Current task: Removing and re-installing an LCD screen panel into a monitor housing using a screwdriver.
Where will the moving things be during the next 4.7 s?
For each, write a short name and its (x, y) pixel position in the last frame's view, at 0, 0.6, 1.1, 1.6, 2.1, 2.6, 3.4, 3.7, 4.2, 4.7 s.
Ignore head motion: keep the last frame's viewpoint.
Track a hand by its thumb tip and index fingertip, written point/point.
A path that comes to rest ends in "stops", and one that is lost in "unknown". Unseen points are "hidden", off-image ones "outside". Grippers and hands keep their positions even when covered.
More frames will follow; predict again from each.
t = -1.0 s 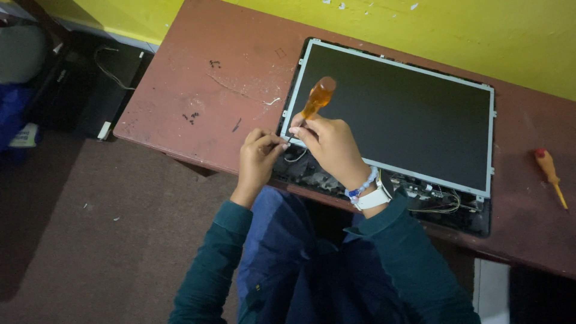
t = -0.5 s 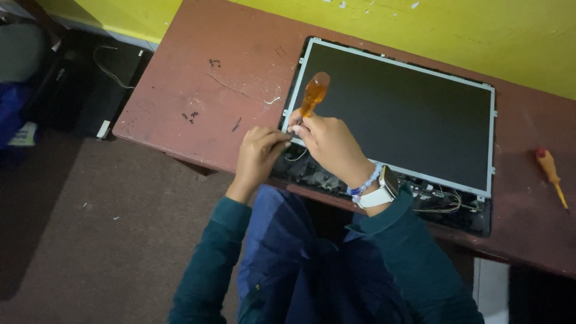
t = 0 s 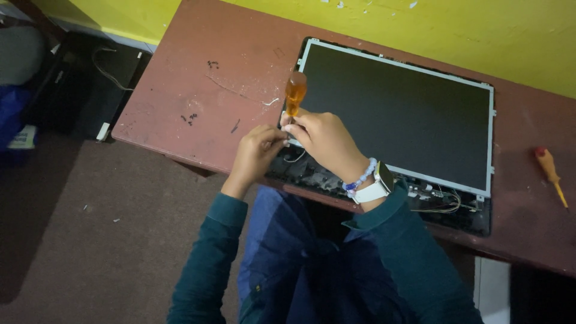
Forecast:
screwdriver with translucent orange handle: (292, 103) (292, 100) (294, 99) (281, 93) (290, 97) (289, 96) (278, 102) (279, 102) (297, 96) (264, 100)
LCD panel in black housing: (388, 131) (388, 131) (388, 131) (388, 131) (388, 131) (388, 131) (388, 131) (388, 131) (388, 131) (402, 132)
left hand: (286, 142)/(287, 139) (286, 144)/(287, 139) (287, 140)/(289, 135) (286, 137)/(283, 135) (286, 137)/(285, 133) (289, 138)/(287, 134) (287, 139)/(286, 133) (286, 139)/(288, 134) (289, 136)/(288, 132) (264, 151)/(271, 147)
right hand: (284, 124)/(289, 127) (285, 124)/(287, 123) (283, 123)/(287, 120) (275, 123)/(278, 110) (282, 127)/(280, 119) (281, 120)/(286, 121) (280, 123)/(281, 118) (276, 123)/(279, 122) (279, 124)/(294, 119) (434, 207)/(457, 181)

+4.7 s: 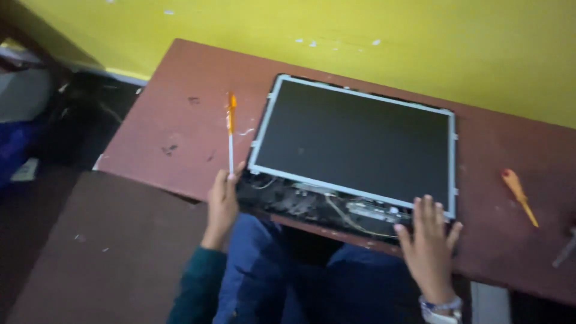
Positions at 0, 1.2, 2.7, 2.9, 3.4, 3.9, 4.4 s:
screwdriver with translucent orange handle: (231, 129) (348, 179) (216, 112) (228, 117) (332, 189) (405, 230) (435, 296)
left hand: (232, 175)/(240, 172) (288, 204)/(285, 200) (142, 145)/(138, 141) (144, 144)/(138, 141) (254, 155)/(242, 131) (322, 170)/(320, 166) (349, 200)/(336, 212)
right hand: (397, 227)/(417, 201) (333, 190)/(329, 189) (204, 111)/(206, 111) (214, 114)/(218, 113) (314, 179)/(319, 182) (384, 217)/(387, 221) (398, 273)/(406, 267)

